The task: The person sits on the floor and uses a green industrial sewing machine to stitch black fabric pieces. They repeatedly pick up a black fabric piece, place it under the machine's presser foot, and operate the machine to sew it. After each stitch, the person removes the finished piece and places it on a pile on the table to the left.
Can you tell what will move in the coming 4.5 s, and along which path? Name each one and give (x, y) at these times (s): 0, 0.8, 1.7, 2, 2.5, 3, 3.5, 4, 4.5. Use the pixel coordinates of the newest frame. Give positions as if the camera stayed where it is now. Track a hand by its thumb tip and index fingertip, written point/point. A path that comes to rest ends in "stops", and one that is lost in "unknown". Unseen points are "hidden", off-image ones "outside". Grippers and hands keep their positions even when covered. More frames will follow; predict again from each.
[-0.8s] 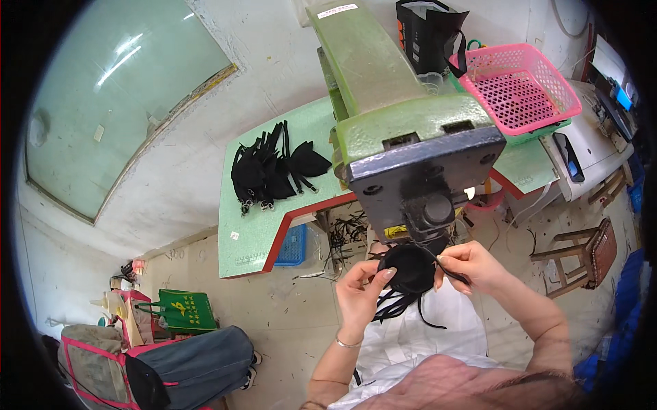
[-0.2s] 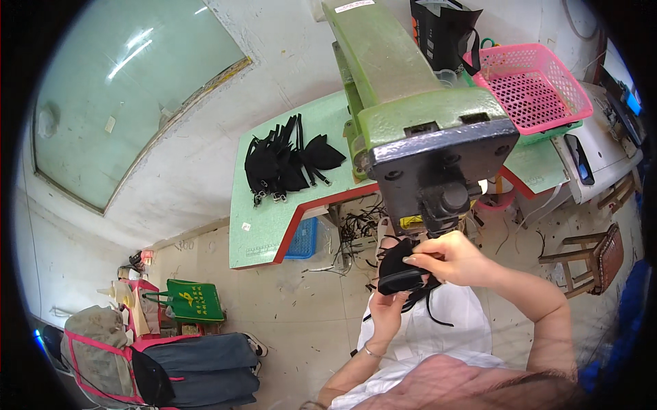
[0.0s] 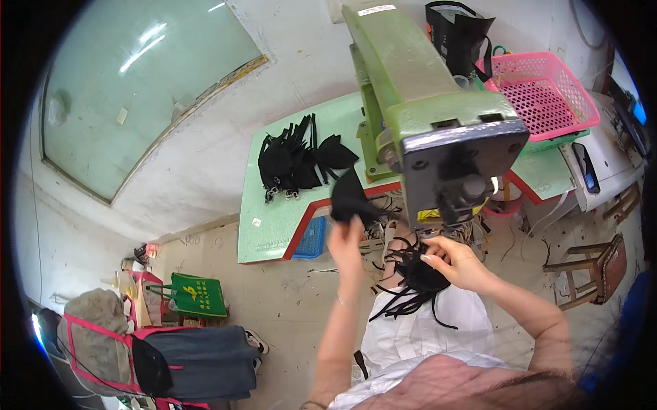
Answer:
black fabric bra cup with straps: (349, 199) hidden (335, 150) (335, 150) (335, 150) (335, 150) (335, 150) (335, 150) hidden
black fabric bra cup with straps: (421, 272) (437, 271) (458, 254) (460, 253) (413, 251) (406, 250) (415, 251) (419, 267) (298, 151)
left hand: (354, 220)/(356, 224) (443, 289)/(428, 270) (439, 251)/(441, 258) (437, 246)/(441, 249) (419, 250)/(416, 247) (411, 246)/(409, 237) (410, 256)/(410, 247) (406, 282)/(409, 280) (304, 167)/(310, 173)
right hand: (426, 260)/(425, 249) (443, 287)/(443, 298) (478, 262)/(476, 253) (479, 257)/(478, 249) (445, 243)/(445, 223) (446, 244)/(452, 239) (456, 220)/(450, 228) (440, 249)/(442, 261) (433, 271)/(432, 277)

